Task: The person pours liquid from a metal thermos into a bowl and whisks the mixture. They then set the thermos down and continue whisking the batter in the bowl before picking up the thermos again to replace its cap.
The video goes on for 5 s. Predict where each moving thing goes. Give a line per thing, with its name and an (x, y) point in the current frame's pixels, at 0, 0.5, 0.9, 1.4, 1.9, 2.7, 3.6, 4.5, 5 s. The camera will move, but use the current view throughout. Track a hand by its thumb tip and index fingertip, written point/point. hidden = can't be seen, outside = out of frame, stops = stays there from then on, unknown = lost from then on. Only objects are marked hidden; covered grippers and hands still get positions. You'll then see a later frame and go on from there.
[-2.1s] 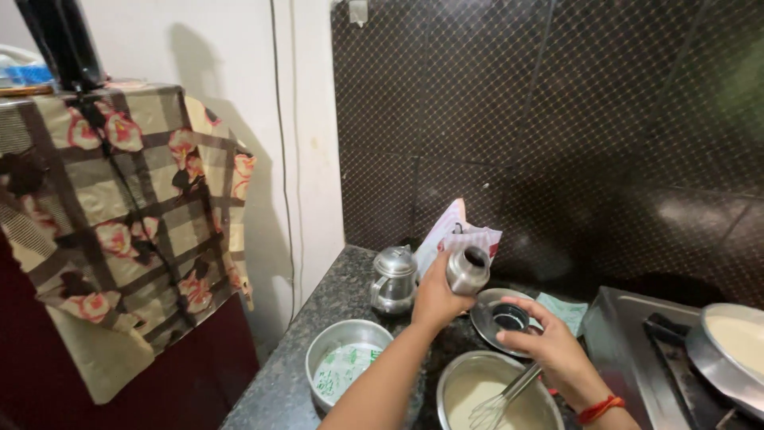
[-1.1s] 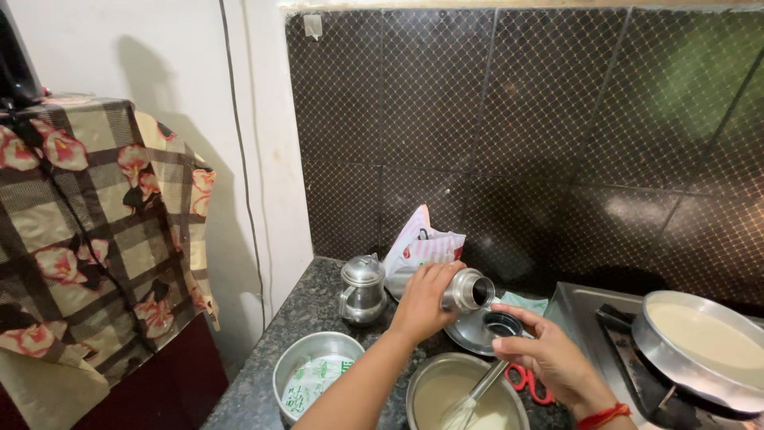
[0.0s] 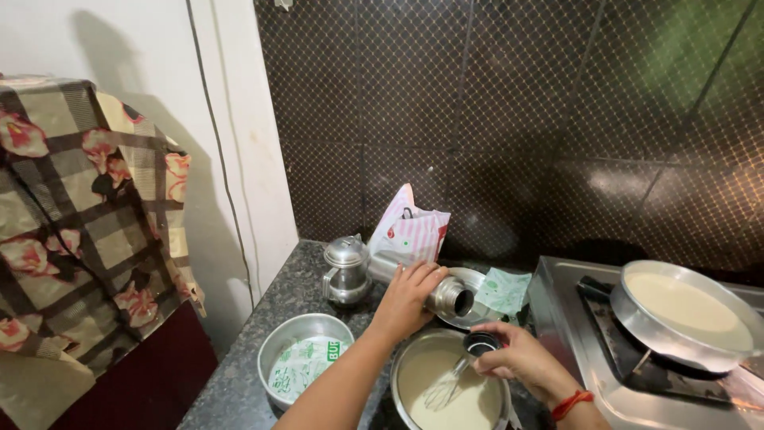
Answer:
steel thermos bottle: (418, 283) (417, 292) (416, 295) (417, 295) (417, 294) (418, 292) (405, 272) (395, 271) (395, 269)
steel and black thermos cap: (482, 346) (472, 347) (469, 352) (468, 355) (469, 356) (468, 355) (458, 306) (446, 309) (426, 215)
left hand: (430, 314)/(445, 269) (431, 328)/(449, 287) (426, 331)/(447, 294) (425, 333)/(450, 296) (425, 330)/(450, 296) (427, 322)/(451, 298) (420, 287)/(396, 238) (411, 280)/(379, 238) (410, 274)/(382, 231)
right hand: (481, 364)/(472, 334) (466, 359)/(468, 328) (463, 369)/(465, 336) (462, 371)/(466, 339) (462, 373)/(467, 338) (461, 375)/(462, 342) (461, 329)/(442, 287) (453, 322)/(419, 297) (416, 223)/(431, 197)

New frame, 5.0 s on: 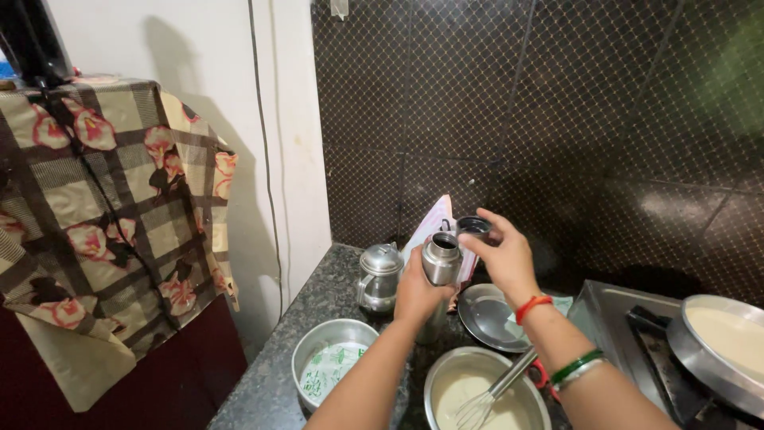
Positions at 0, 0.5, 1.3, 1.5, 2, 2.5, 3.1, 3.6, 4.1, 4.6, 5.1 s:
steel and black thermos cap: (474, 231) (444, 229) (446, 236) stops
wire whisk: (497, 389) (497, 389) (497, 389) (497, 389) (488, 408) (488, 403) (514, 423) (486, 406) (487, 392) (512, 381) (522, 384)
left hand: (454, 291)/(426, 244) (454, 288)/(426, 244) (445, 323)/(406, 294) (440, 337)/(428, 342) (443, 350)/(430, 363) (443, 350)/(432, 366) (446, 352)/(435, 367) stops
right hand: (464, 239)/(480, 212) (431, 235)/(446, 208) (456, 277)/(486, 227) (515, 314)/(542, 291) (486, 376)/(487, 389) (473, 394)/(470, 403) (500, 418)/(498, 426) (466, 405)/(468, 417) (469, 377)/(466, 383) (489, 366)/(493, 374) (509, 377)/(520, 387)

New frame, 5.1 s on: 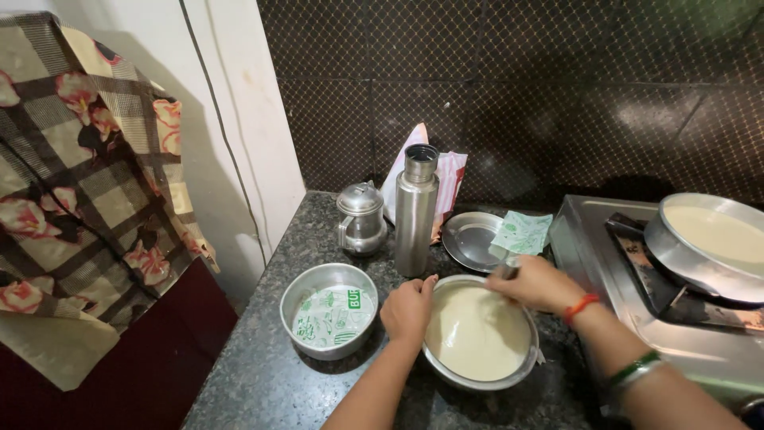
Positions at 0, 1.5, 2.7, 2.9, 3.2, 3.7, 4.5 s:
wire whisk: (503, 290) (472, 299) (491, 330) (505, 293) (474, 333) (466, 325) (520, 297)
right hand: (491, 291)/(501, 298) (462, 300)/(458, 299) (478, 322)/(477, 338) (496, 295)/(502, 303) (461, 325)/(462, 338) (455, 319)/(456, 331) (500, 300)/(509, 309)

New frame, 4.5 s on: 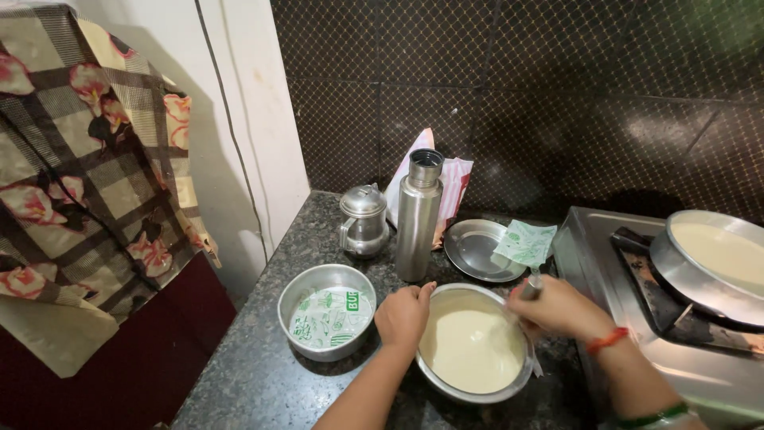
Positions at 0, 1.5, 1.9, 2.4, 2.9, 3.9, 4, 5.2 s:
wire whisk: (523, 308) (501, 301) (466, 343) (473, 315) (498, 306) (535, 266) (540, 257) (487, 341)
right hand: (503, 310)/(512, 319) (493, 296)/(496, 303) (458, 344)/(457, 357) (468, 308)/(462, 316) (488, 296)/(486, 305) (544, 245)/(523, 262) (551, 237)/(528, 253) (475, 330)/(473, 348)

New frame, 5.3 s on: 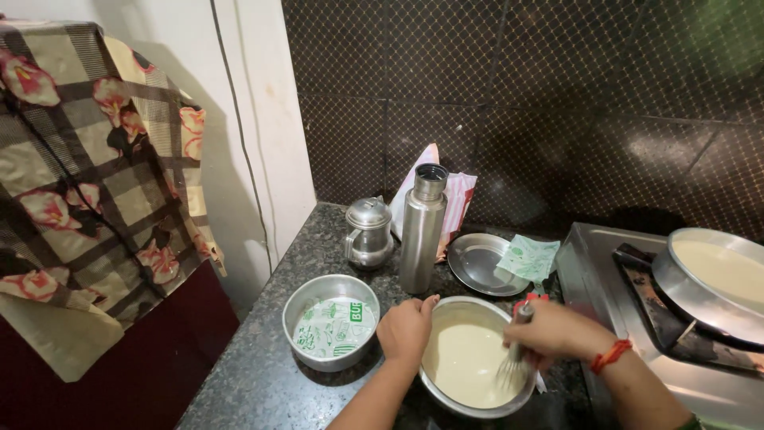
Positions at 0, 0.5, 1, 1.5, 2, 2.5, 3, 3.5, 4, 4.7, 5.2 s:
wire whisk: (516, 348) (507, 340) (514, 330) (514, 321) (530, 301) (501, 349) (510, 347) (513, 343) (506, 330) (519, 340) (517, 349)
right hand: (503, 339)/(507, 352) (493, 337)/(497, 352) (506, 326)/(506, 337) (526, 299)/(509, 318) (537, 280)/(520, 295) (484, 345)/(481, 357) (495, 339)/(500, 346) (498, 336)/(503, 351) (501, 329)/(512, 334) (505, 333)/(508, 344) (504, 341)/(507, 356)

